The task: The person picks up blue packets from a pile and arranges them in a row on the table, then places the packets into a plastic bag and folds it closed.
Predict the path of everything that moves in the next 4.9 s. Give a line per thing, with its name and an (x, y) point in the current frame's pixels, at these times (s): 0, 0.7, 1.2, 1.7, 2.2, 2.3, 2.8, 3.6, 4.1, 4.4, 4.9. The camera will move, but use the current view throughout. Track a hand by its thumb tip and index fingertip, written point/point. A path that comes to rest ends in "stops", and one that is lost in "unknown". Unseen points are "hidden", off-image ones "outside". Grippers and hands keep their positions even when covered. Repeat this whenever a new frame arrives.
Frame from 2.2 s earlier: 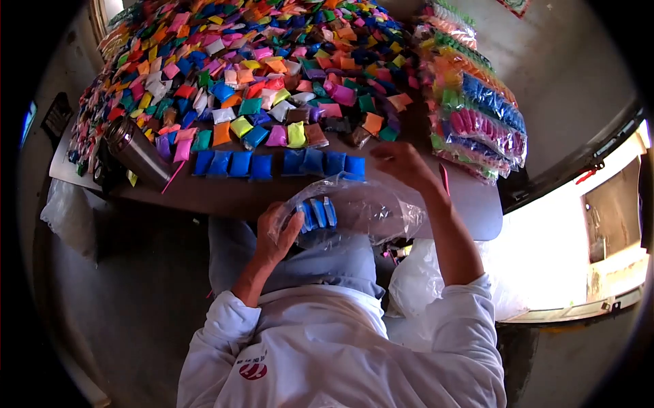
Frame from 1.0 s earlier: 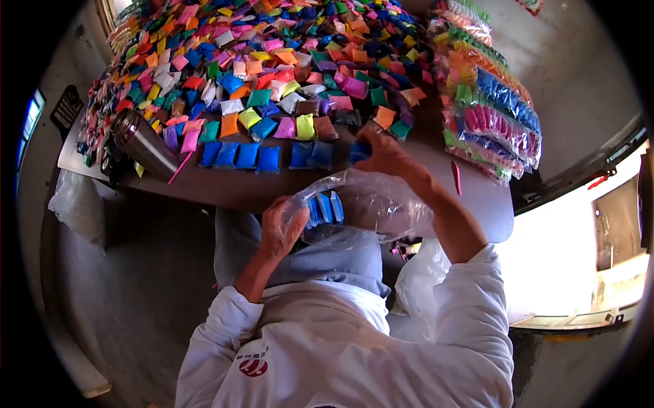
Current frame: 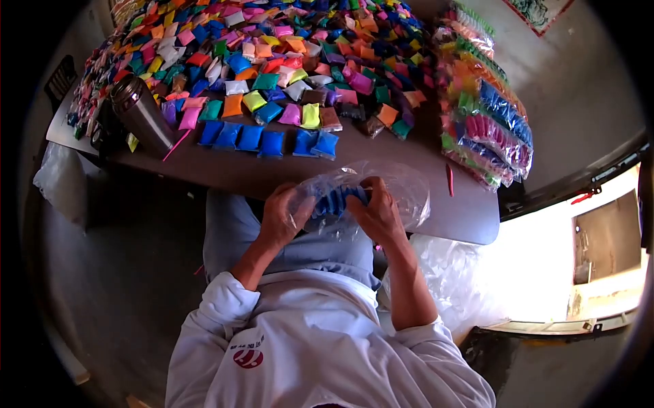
pair of blue packets: (315, 144) (315, 144) (315, 144) (313, 142) (308, 140) (305, 140) (326, 132) (390, 195) (369, 195) hidden hidden
right hand: (354, 198)/(368, 184) (363, 197)/(362, 193) (452, 198)/(419, 201) (326, 157)/(326, 135) (320, 152)/(316, 123) (317, 152)/(312, 122) (331, 145)/(323, 117) (382, 204)/(398, 183) (376, 191)/(379, 198) (381, 197)/(379, 197) (384, 205)/(383, 195)

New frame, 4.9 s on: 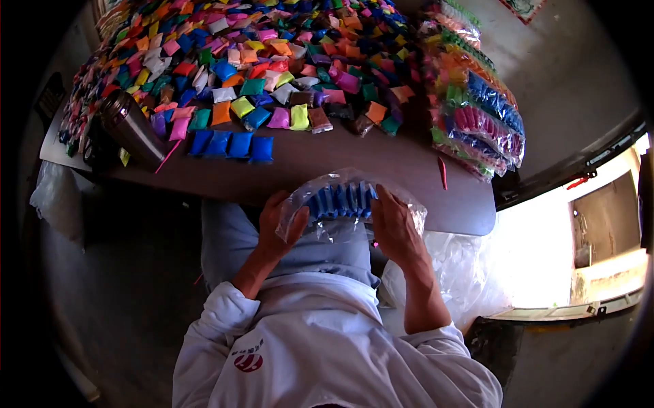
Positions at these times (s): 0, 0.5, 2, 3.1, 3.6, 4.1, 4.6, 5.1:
pair of blue packets: (250, 147) (250, 147) (250, 84) (381, 192) (383, 196) hidden hidden hidden
right hand: (377, 203)/(375, 193) (282, 135)/(278, 124) (248, 111)/(247, 71) (381, 196)/(390, 188) (388, 200)/(388, 192) (388, 208)/(392, 185) (379, 207)/(388, 186) (383, 208)/(391, 188)

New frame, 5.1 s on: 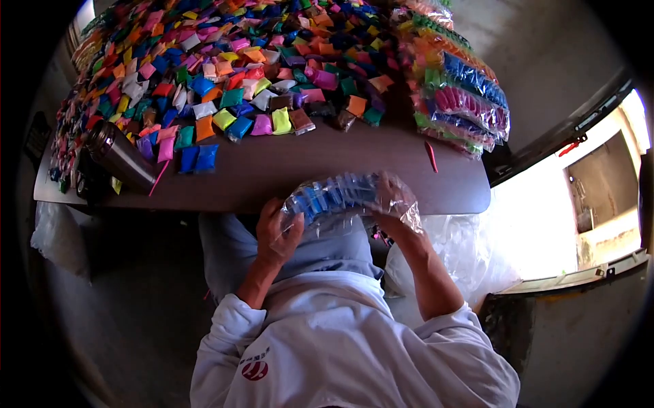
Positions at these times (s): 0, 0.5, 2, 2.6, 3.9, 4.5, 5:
clear plastic bag of blue packets: (345, 201) (347, 202) (315, 207) (341, 197) (345, 196) (310, 217) (360, 189)
blue packet: (206, 158) (206, 158) (190, 156) (386, 186) hidden hidden hidden
blue packet: (188, 159) (188, 159) (188, 159) (188, 159) (188, 159) (188, 159) (234, 166)
right hand: (374, 199)/(380, 178) (337, 253)/(337, 237) (220, 159)/(214, 140) (391, 197)/(394, 182) (394, 244)/(384, 239) (192, 160)/(190, 157) (189, 170)/(182, 164)

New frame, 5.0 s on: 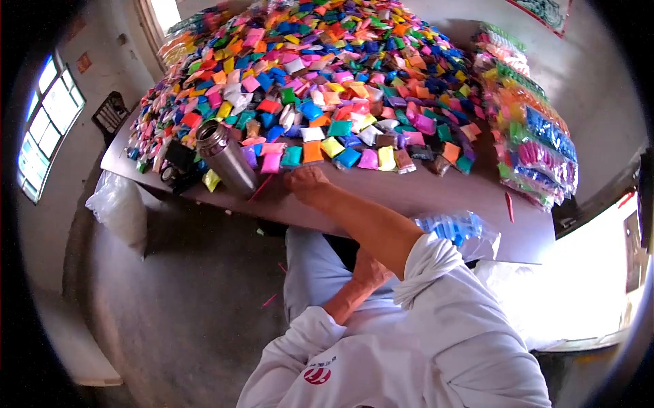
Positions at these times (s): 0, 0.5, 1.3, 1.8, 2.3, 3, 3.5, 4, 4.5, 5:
clear plastic bag of blue packets: (452, 231) (414, 238) (441, 234) (436, 233) stops
blue packet: (354, 195) (473, 230) (463, 231) (451, 224) (453, 220) hidden hidden hidden hidden hidden
left hand: (399, 256)/(397, 240) (399, 251)/(391, 242) (402, 246)/(397, 239) (400, 247)/(393, 239) (401, 248)/(392, 240) (403, 249)/(393, 241) (401, 246)/(392, 238) (400, 248)/(389, 237) (404, 243)/(396, 236) (400, 236)/(394, 234)
right hand: (295, 187)/(288, 180) (506, 214)/(483, 201) (457, 234)/(464, 235) (449, 223)/(455, 217) (451, 220)/(455, 211) (444, 229)/(452, 226) (447, 223)/(448, 221) (451, 219)/(451, 222) (447, 223)/(444, 219) (444, 224)/(442, 224)

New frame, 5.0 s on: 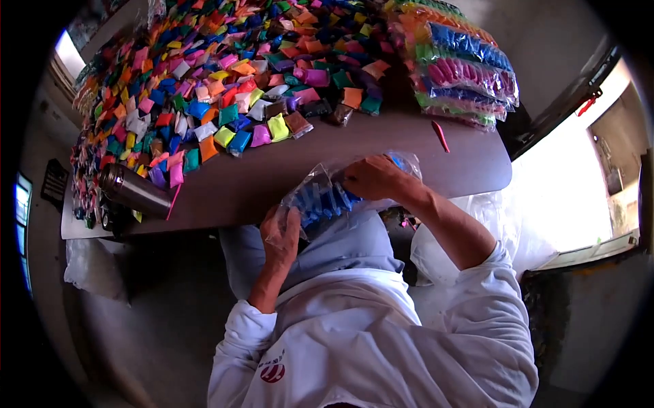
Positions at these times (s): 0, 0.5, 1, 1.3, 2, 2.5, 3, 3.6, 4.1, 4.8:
clear plastic bag of blue packets: (335, 194) (337, 193) (336, 189) (345, 189) (326, 179) (324, 175) (330, 171) (321, 175) (326, 178) (319, 177)
left hand: (295, 210)/(295, 207) (299, 214)/(293, 206) (298, 212)/(294, 207) (297, 214)/(296, 209) (270, 177)/(270, 179) (247, 164)/(260, 183) (263, 172)/(265, 184) (252, 174)/(251, 176) (300, 153)/(290, 162) (293, 152)/(282, 166)
right hand: (351, 179)/(352, 179) (356, 190)/(346, 176) (351, 193)/(345, 174) (422, 243)/(413, 226) (381, 173)/(387, 161) (379, 166)/(382, 162) (386, 165)/(391, 143) (321, 166)/(327, 157) (318, 163)/(316, 154) (314, 164)/(319, 161)

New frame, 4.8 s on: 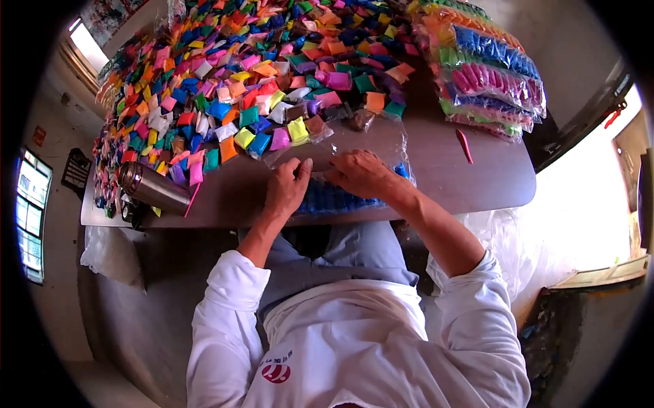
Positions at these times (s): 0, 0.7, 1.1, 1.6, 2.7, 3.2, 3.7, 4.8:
left hand: (310, 159)/(299, 172) (330, 172)/(320, 180) (327, 170)/(316, 181) (320, 163)/(309, 177) (329, 172)/(319, 183) (329, 174)/(320, 184) (307, 163)/(306, 176) (323, 185)/(313, 196)
right hand: (331, 172)/(336, 168) (357, 146)/(358, 144) (374, 172)/(380, 172) (352, 187)/(361, 179) (366, 187)/(377, 177) (367, 186)/(380, 170) (333, 192)/(342, 185) (375, 171)/(385, 173)

